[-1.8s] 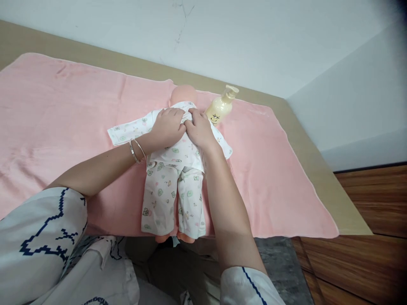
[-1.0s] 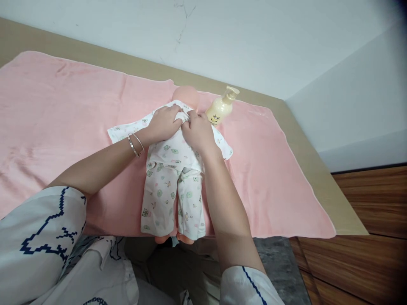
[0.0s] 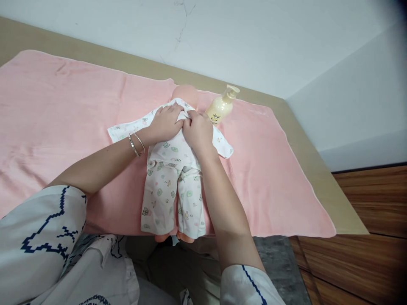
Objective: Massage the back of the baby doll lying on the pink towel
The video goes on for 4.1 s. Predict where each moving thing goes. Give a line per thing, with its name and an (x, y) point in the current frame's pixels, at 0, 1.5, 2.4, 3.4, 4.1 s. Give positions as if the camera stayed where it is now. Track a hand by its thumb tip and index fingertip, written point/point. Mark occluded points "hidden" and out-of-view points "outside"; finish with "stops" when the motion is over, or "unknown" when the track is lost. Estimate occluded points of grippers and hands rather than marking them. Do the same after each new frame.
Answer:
left hand: (181, 120)/(185, 114) (178, 119)/(183, 112) (179, 120)/(184, 112) (210, 91)/(217, 88) (208, 86)/(224, 92)
right hand: (189, 120)/(185, 114) (189, 116)/(185, 106) (188, 117)/(183, 103) (217, 109)/(227, 85) (215, 110)/(222, 87)

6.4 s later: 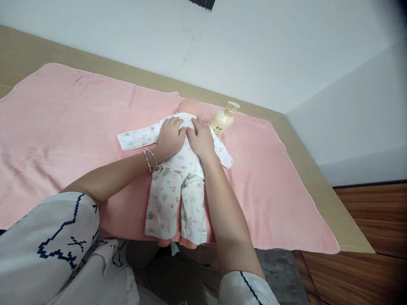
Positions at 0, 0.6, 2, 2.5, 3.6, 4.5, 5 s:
left hand: (182, 127)/(185, 122) (183, 129)/(186, 121) (185, 130)/(189, 129) (184, 129)/(184, 120) (185, 129)/(186, 120) (187, 136)/(189, 131) (186, 131)/(185, 124)
right hand: (189, 128)/(189, 119) (189, 129)/(188, 123) (192, 129)/(187, 125) (192, 130)/(188, 132) (191, 130)/(187, 122) (193, 130)/(190, 121) (193, 130)/(191, 123)

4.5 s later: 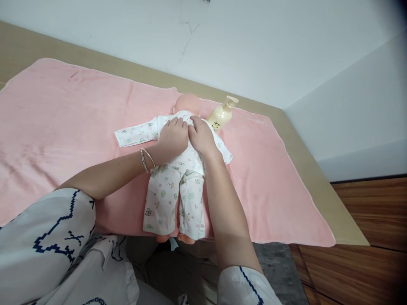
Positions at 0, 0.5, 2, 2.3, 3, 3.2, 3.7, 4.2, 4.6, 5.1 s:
left hand: (184, 132)/(187, 128) (184, 127)/(183, 120) (189, 134)/(189, 121) (184, 126)/(186, 118) (182, 123)/(185, 119) (183, 126)/(185, 116) (185, 130)/(185, 121) (184, 126)/(181, 116) (185, 131)/(185, 121) (181, 124)/(181, 117)
right hand: (190, 126)/(187, 117) (191, 126)/(188, 119) (192, 125)/(189, 116) (188, 126)/(183, 125) (186, 129)/(181, 120) (189, 125)/(187, 116) (189, 125)/(188, 115) (190, 124)/(188, 117) (190, 124)/(189, 115) (189, 125)/(185, 118)

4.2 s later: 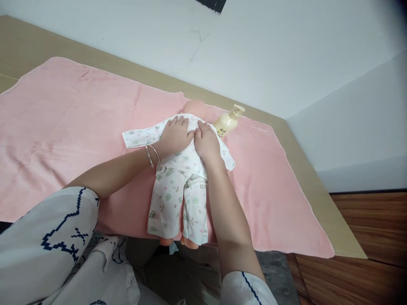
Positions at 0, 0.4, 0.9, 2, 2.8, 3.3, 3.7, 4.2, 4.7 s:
baby doll in white patterned pajamas: (182, 165) (186, 165) (187, 165) (187, 163) (187, 163) (192, 165) stops
left hand: (191, 131)/(188, 121) (192, 135)/(193, 126) (189, 129)/(189, 122) (189, 128)/(189, 121) (189, 128)/(191, 122) (196, 120)/(199, 118) (215, 86)/(225, 94) (214, 100)/(226, 106) (191, 90)/(215, 103)
right hand: (197, 129)/(196, 121) (198, 129)/(196, 120) (197, 130)/(192, 123) (196, 128)/(192, 120) (196, 130)/(193, 125) (205, 124)/(201, 114) (233, 122)/(242, 99) (229, 124)/(232, 105) (189, 122)/(188, 101)

